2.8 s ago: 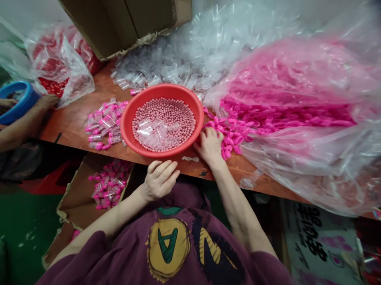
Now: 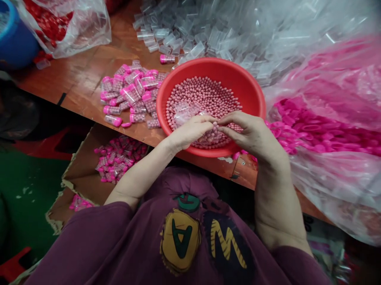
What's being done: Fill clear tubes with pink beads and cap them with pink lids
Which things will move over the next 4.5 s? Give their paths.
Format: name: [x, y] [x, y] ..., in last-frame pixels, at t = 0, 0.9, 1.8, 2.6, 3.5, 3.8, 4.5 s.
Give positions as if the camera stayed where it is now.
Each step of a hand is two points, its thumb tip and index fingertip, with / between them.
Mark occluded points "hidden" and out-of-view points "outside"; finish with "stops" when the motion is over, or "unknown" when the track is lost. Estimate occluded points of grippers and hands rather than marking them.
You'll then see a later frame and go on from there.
clear plastic tube: [213, 127] [220, 127] [214, 120] [221, 126] [219, 126] [220, 126] [215, 124]
pink flip lid: hidden hidden [265, 150] [279, 126] [227, 119] [225, 118] [221, 117]
left hand: [214, 126]/[221, 128] [218, 105]/[229, 114] [216, 123]/[220, 107] [225, 119]/[227, 121] [229, 121]/[231, 120] [226, 122]/[231, 120] [223, 118]/[223, 117]
right hand: [220, 128]/[216, 126] [283, 128]/[282, 120] [262, 153]/[258, 145] [274, 132]/[284, 124] [233, 120]/[228, 120] unknown

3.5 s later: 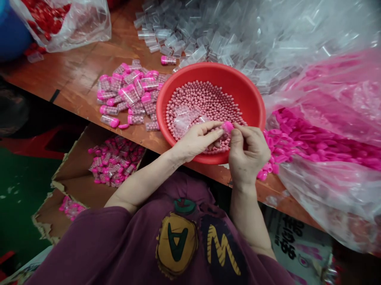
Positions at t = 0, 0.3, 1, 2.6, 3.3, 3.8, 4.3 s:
clear plastic tube: [219, 133] [220, 133] [215, 131] [219, 134] [207, 126] [195, 118] [211, 136]
pink flip lid: [228, 127] [226, 126] [222, 124] [221, 123] [210, 114] [199, 105] [219, 125]
left hand: [230, 129]/[231, 128] [227, 129]/[231, 127] [224, 125]/[224, 125] [230, 123]/[225, 121] unknown

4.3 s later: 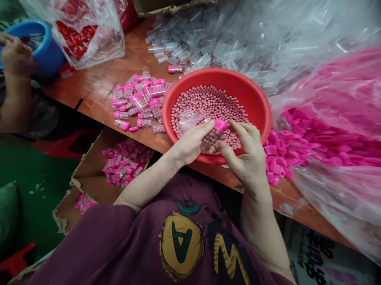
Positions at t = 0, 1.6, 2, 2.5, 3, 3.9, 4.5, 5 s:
clear plastic tube: hidden [219, 124] [236, 131] [236, 128] [236, 125] [216, 133] [217, 137] [220, 134]
pink flip lid: hidden hidden hidden hidden [263, 163] [230, 121] [232, 124] [243, 119]
left hand: [220, 119]/[224, 134] [210, 125]/[217, 123] [228, 137]/[239, 131] [218, 117]/[223, 118] [228, 133]/[232, 132] [224, 119]/[223, 132] [225, 128]/[224, 130] [225, 131]/[226, 132]
right hand: [216, 141]/[224, 119] [238, 145]/[231, 140] [241, 136]/[242, 125] [264, 134]/[275, 121] [261, 163]/[259, 153] [237, 128]/[231, 121] [239, 128]/[234, 124] [246, 125]/[241, 122]

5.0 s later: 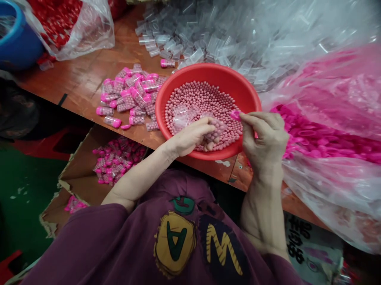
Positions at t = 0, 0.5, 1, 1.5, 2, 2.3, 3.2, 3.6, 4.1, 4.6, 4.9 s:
clear plastic tube: [214, 131] [213, 132] [212, 132] [212, 131] [212, 128] [212, 128] [213, 131] [210, 125] [213, 118] hidden hidden
pink flip lid: [236, 115] [226, 119] [227, 121] [224, 124] [229, 116] [219, 119] [221, 126] [215, 116] [216, 108] hidden hidden
left hand: [218, 128]/[220, 128] [222, 121]/[218, 124] [223, 121]/[217, 127] [222, 123]/[215, 131] [218, 124]/[218, 123] [221, 123]/[220, 123] [221, 127]/[221, 128] [221, 118]/[219, 117] [226, 105]/[220, 111] [195, 100]/[205, 98] [211, 121]/[211, 124]
right hand: [239, 121]/[234, 118] [232, 122]/[229, 120] [233, 127]/[225, 125] [229, 127]/[226, 126] [237, 119]/[232, 118] [224, 124]/[220, 125] [245, 104]/[219, 88] [204, 132]/[214, 109] [203, 125]/[214, 101] [211, 136]/[213, 134] [219, 135]/[219, 128]

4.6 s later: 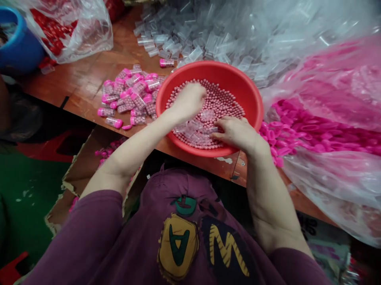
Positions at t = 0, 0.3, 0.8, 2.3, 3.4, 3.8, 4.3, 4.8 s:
clear plastic tube: hidden hidden hidden [225, 122] [215, 124] [216, 127] [217, 131] [215, 130]
pink flip lid: hidden hidden [256, 157] [250, 102] [219, 108] [222, 112] [223, 120] [224, 118]
left hand: [195, 99]/[205, 96] [211, 119]/[212, 122] [206, 115]/[208, 121] [224, 126]/[237, 116] [227, 117]/[224, 119] [227, 119]/[226, 123] [229, 126]/[229, 128] [222, 118]/[223, 122]
right hand: [212, 134]/[214, 132] [221, 133]/[220, 125] [261, 161]/[258, 156] [258, 110]/[264, 95] [225, 115]/[221, 112] [227, 119]/[223, 117] [233, 118]/[221, 120] [204, 140]/[224, 108]

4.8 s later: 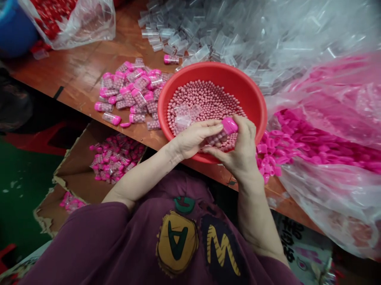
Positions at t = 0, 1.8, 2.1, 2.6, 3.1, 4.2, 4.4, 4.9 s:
clear plastic tube: hidden [215, 128] [238, 113] [264, 117] hidden [231, 129] [231, 133] [224, 132]
pink flip lid: hidden hidden hidden hidden hidden [282, 125] [245, 117] [236, 120]
left hand: [227, 124]/[227, 128] [206, 118]/[213, 119] [233, 121]/[236, 119] [266, 131]/[271, 113] [222, 113]/[225, 118] [235, 129]/[238, 128] [234, 136]/[237, 131] [224, 126]/[232, 126]
right hand: [206, 145]/[230, 114] [215, 133]/[214, 135] [236, 121]/[231, 123] [279, 123]/[256, 128] [278, 113]/[259, 120] [273, 132]/[283, 137] [255, 125]/[259, 124] [240, 130]/[242, 122]

